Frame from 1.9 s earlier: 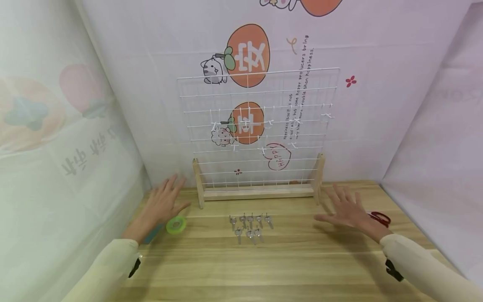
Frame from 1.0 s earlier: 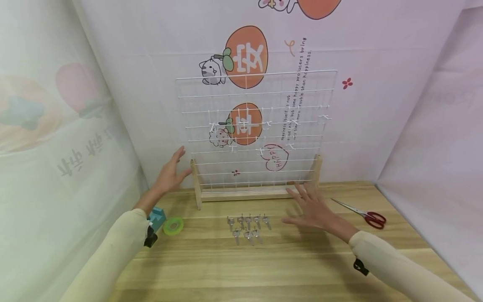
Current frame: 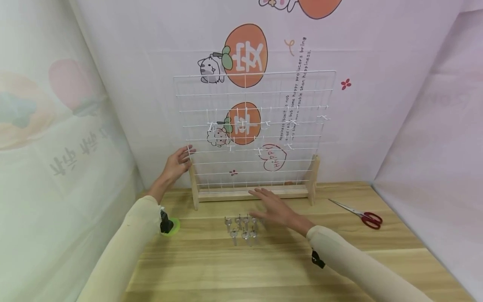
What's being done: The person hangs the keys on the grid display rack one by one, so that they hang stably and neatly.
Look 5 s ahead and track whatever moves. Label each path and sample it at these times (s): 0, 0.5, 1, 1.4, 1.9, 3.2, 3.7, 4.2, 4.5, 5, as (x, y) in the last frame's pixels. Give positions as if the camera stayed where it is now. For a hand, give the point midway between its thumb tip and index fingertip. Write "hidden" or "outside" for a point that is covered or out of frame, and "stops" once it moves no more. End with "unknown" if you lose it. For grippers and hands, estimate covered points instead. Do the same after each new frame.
silver key with ring: (228, 223) (228, 223) (228, 223) (227, 221) (228, 222) (222, 208) (222, 184) (214, 153) (213, 143) (211, 140)
right hand: (254, 202) (241, 208) (232, 213) (229, 216) (230, 217) (225, 200) (225, 175) (218, 143) (216, 132) (218, 131)

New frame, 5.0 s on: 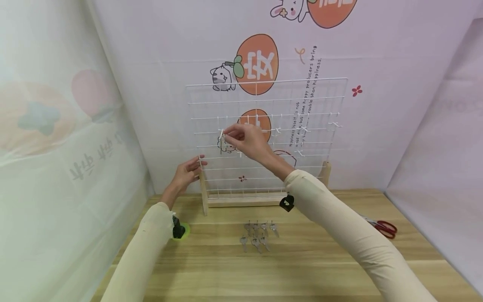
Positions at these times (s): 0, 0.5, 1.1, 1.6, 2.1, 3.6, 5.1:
silver key with ring: (248, 227) (248, 227) (248, 227) (248, 227) (248, 227) (249, 226) (253, 173)
right hand: (229, 137) (241, 151) (252, 175) (256, 194) (258, 207) (252, 217) (258, 165)

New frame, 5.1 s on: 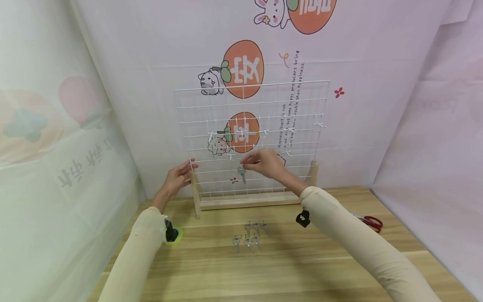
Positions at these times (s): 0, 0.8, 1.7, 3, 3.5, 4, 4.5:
silver key with ring: (242, 174) (242, 142) stops
right hand: (247, 166) (249, 137) (251, 140) (258, 191) (257, 207) (256, 218) (252, 222)

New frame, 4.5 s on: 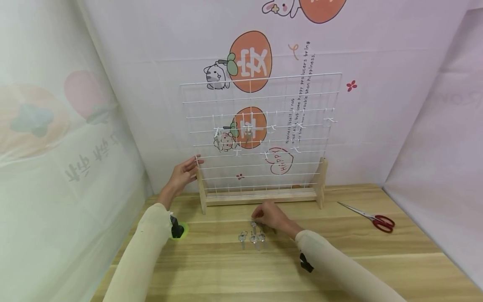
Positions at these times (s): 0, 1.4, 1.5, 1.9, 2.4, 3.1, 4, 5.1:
silver key with ring: (254, 225) (254, 214) (254, 213) (257, 200) (261, 179) (271, 145) (274, 135) (272, 137)
right hand: (258, 219) (259, 208) (261, 205) (263, 194) (269, 172) (280, 138) (281, 133) (279, 167)

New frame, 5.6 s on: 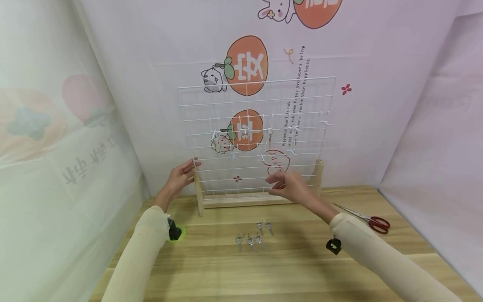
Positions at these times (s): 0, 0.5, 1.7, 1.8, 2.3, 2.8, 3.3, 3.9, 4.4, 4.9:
silver key with ring: (260, 226) (260, 226) (259, 226) (259, 226) (257, 224) (259, 214) (265, 201) (276, 177) (289, 150) (296, 144)
right hand: (273, 188) (271, 204) (265, 221) (264, 220) (261, 217) (264, 208) (269, 194) (282, 170) (297, 143) (305, 135)

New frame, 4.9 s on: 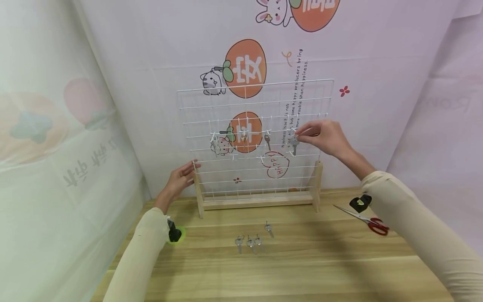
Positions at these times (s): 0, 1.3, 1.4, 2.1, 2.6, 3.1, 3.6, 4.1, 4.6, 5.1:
right hand: (303, 136) (305, 136) (305, 138) (297, 161) (288, 180) (282, 196) (277, 210) (274, 218) stops

